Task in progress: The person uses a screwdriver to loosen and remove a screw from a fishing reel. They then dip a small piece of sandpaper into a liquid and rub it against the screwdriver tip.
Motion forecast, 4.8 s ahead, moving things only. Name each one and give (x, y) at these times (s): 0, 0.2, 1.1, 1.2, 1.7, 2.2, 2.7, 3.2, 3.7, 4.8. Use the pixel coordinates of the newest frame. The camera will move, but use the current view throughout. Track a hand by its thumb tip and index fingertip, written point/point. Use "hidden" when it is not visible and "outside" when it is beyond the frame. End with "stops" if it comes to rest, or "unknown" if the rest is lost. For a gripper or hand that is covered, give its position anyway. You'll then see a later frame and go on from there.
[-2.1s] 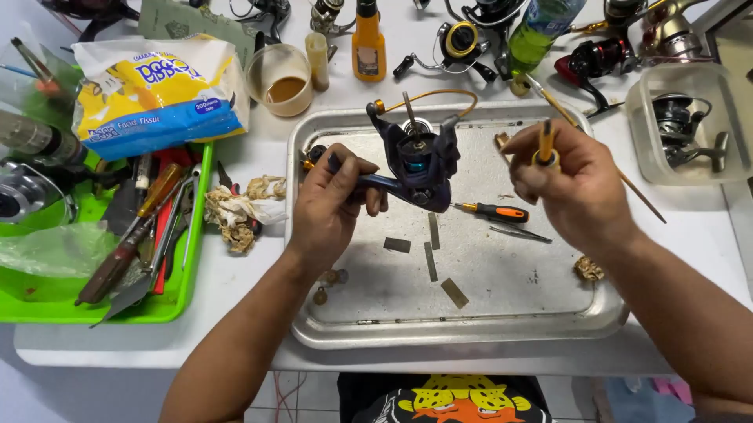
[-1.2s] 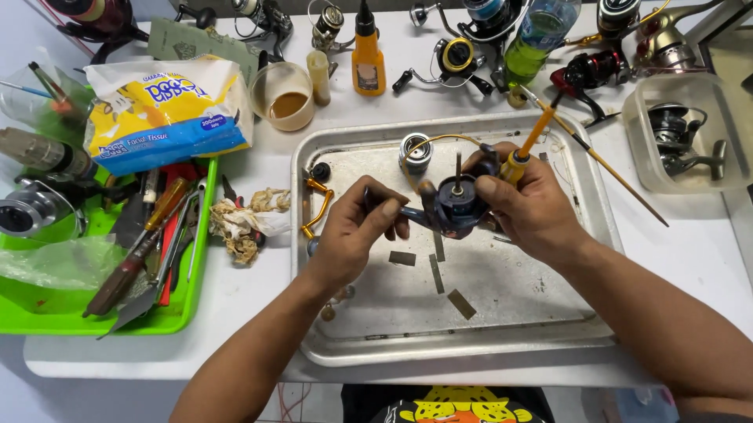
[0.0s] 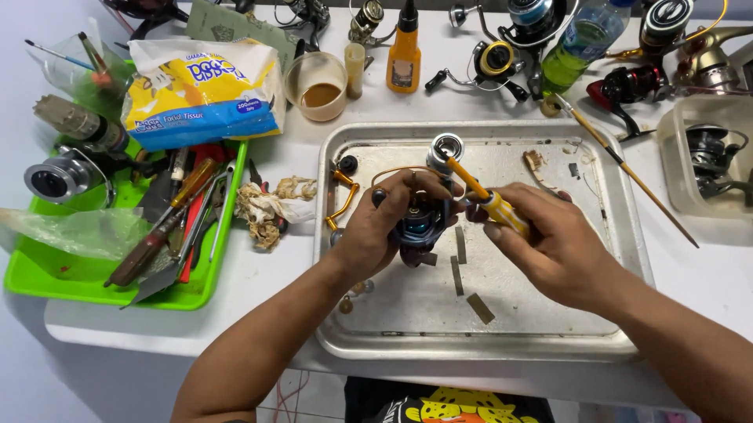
dark blue fishing reel with gold bail: (419, 223) (416, 219) (403, 214) (402, 213) (402, 210) (397, 206) (394, 205) (391, 206) stops
yellow and white screwdriver: (492, 204) (513, 227) (481, 253) (482, 251) (486, 253) (484, 261) (481, 258) (479, 256) (474, 255) (472, 249)
left hand: (399, 187)/(448, 194) (346, 174)/(435, 198) (388, 186)/(426, 208) (388, 186)/(425, 206) (390, 188)/(424, 207) (394, 202)/(413, 215) (396, 200)/(410, 212) (394, 200)/(404, 216) (388, 202)/(399, 211) (383, 197)/(402, 211)
right hand: (490, 227)/(476, 199) (514, 254)/(502, 217) (495, 275)/(478, 240) (495, 275)/(479, 239) (499, 276)/(488, 239) (495, 285)/(472, 239) (495, 277)/(471, 245) (492, 274)/(467, 244) (488, 268)/(461, 246) (505, 247)/(459, 239)

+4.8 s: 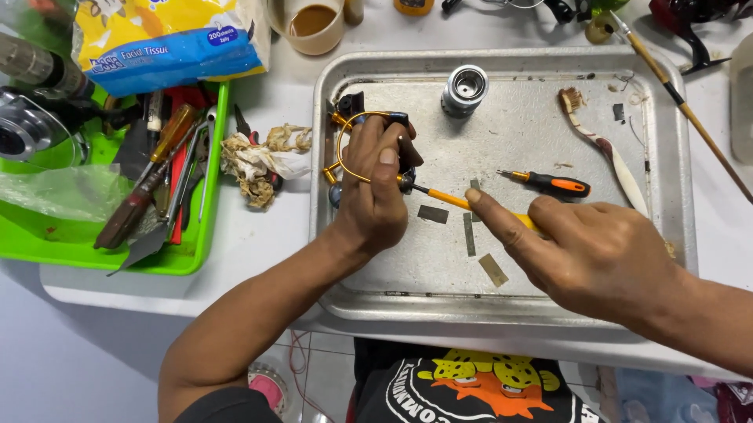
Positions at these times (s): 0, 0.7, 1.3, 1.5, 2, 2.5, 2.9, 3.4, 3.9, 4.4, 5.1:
dark blue fishing reel with gold bail: (391, 160) (421, 173) (435, 243) (441, 257) (458, 203) (485, 163) (463, 158) (464, 160) (475, 157) (448, 162) (484, 124)
yellow and white screwdriver: (492, 211) (563, 215) (537, 159) (561, 158) (565, 176) (576, 162) (558, 171) (556, 177) (566, 179) (532, 179) (614, 124)
left hand: (385, 151)/(409, 166) (402, 129)/(443, 172) (450, 218)/(451, 199) (456, 235)/(467, 222) (485, 203)/(470, 176) (532, 184)/(521, 142) (449, 98)/(486, 157) (439, 96)/(481, 163) (457, 108)/(486, 143) (448, 118)/(447, 153) (494, 67)/(506, 99)
right hand: (532, 210)/(476, 200) (562, 253)/(544, 200) (540, 180)/(535, 146) (560, 177)/(554, 145) (530, 196)/(544, 178) (548, 168)/(551, 151) (535, 177)/(535, 163) (543, 184)/(539, 174) (538, 189)/(541, 173) (530, 207)/(519, 163) (629, 144)/(609, 116)

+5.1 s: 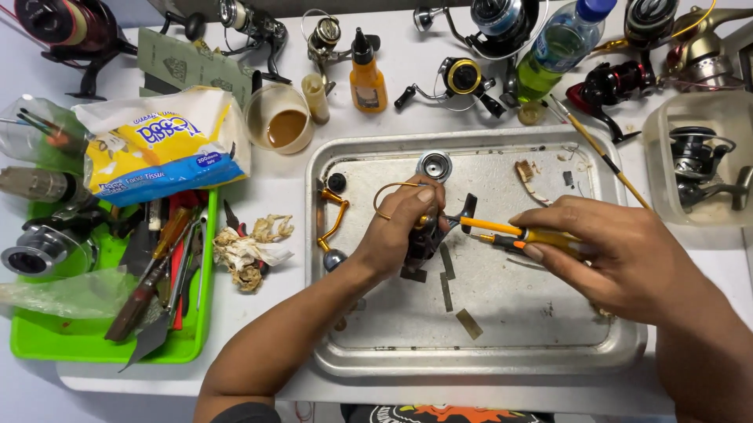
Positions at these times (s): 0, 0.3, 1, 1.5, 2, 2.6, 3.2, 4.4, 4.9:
dark blue fishing reel with gold bail: (426, 233) (422, 234) (445, 233) (474, 228) (482, 230) (459, 246) (414, 241) (397, 236) (396, 232)
yellow and white screwdriver: (526, 234) (525, 234) (513, 236) (534, 231) (525, 236) (536, 245) (508, 268) (472, 284) (482, 275)
left hand: (427, 191)/(443, 209) (421, 201)/(443, 223) (423, 218)/(451, 223) (473, 270)/(485, 189) (509, 273)/(490, 226) (473, 275)/(442, 258) (463, 276)/(407, 253) (409, 236)/(394, 257) (417, 228)/(394, 254)
right hand: (539, 251)/(521, 227) (534, 254)/(514, 227) (494, 250)/(496, 230) (489, 252)/(497, 236) (479, 257)/(496, 239) (512, 273)/(512, 229) (514, 287)/(486, 254) (475, 300)/(451, 266) (483, 294)/(461, 259)

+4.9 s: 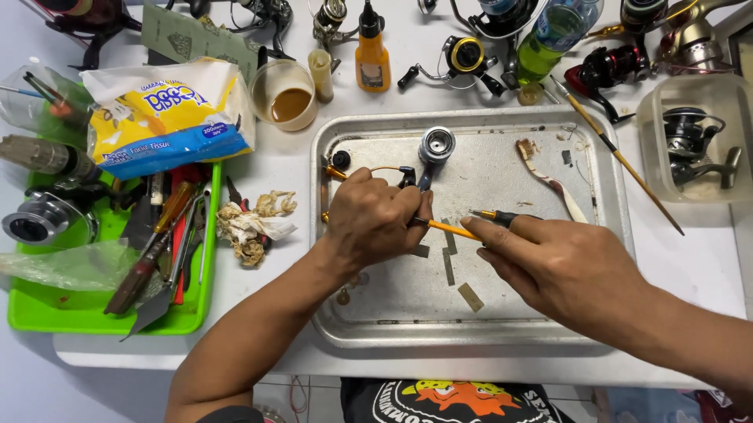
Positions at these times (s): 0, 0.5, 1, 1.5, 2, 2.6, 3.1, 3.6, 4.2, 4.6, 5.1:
yellow and white screwdriver: (488, 239) (495, 231) (496, 236) (493, 238) (494, 227) (498, 230) (498, 228) (493, 243) (509, 233) (497, 239) (506, 226)
left hand: (424, 195)/(401, 222) (445, 189)/(407, 214) (446, 196)/(411, 220) (445, 198)/(413, 220) (438, 193)/(409, 215) (434, 191)/(408, 213) (434, 196)/(413, 212) (420, 209)/(413, 222) (424, 207)/(408, 221) (414, 210)/(411, 219) (417, 208)/(405, 216)
right hand: (490, 257)/(468, 223) (486, 251)/(457, 217) (497, 259)/(461, 218) (494, 258)/(462, 222) (529, 244)/(460, 211) (533, 222)/(456, 206) (534, 211)/(447, 198) (503, 269)/(450, 217) (510, 211)/(446, 203) (507, 260)/(451, 220) (474, 213)/(458, 177)

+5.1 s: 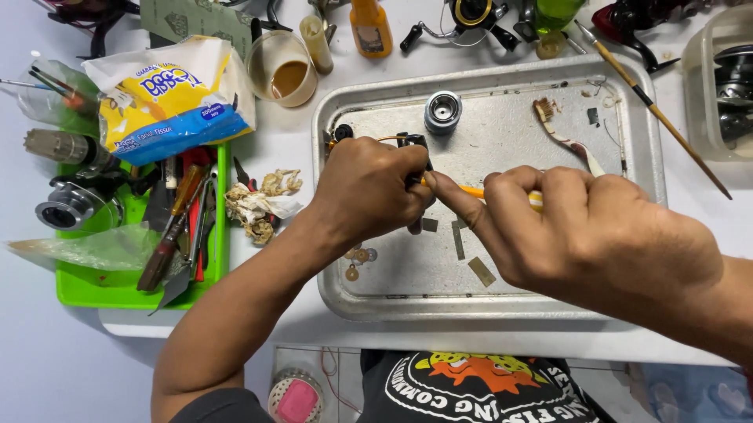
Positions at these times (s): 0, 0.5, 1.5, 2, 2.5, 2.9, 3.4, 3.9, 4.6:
yellow and white screwdriver: (500, 195) (500, 205) (502, 169) (511, 179) (510, 167) (507, 167) (509, 163) (516, 165) (512, 169)
left hand: (416, 178)/(403, 188) (426, 175)/(416, 181) (412, 170)/(407, 177) (429, 169)/(417, 176) (423, 169)/(413, 176) (417, 165)/(413, 174) (422, 167)/(415, 176) stops
right hand: (466, 182)/(446, 143) (490, 219)/(459, 206) (521, 171)/(529, 122) (524, 200)/(560, 145) (607, 173)/(564, 133) (581, 171)/(577, 136) (554, 188)/(566, 128) (581, 132)/(567, 114) (574, 165)/(573, 134)

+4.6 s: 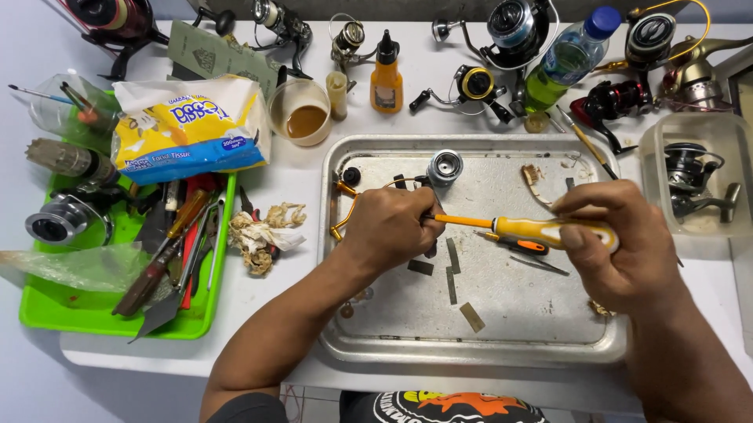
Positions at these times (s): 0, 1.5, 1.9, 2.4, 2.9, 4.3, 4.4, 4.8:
yellow and white screwdriver: (514, 228) (518, 216) (515, 214) (515, 206) (520, 209) stops
right hand: (569, 230)/(566, 204) (563, 236)/(582, 190) (607, 230)/(560, 182) (559, 209)/(573, 168) (606, 205)/(556, 178) (566, 220)/(585, 175) (568, 228)/(577, 174) (599, 208)/(565, 174)

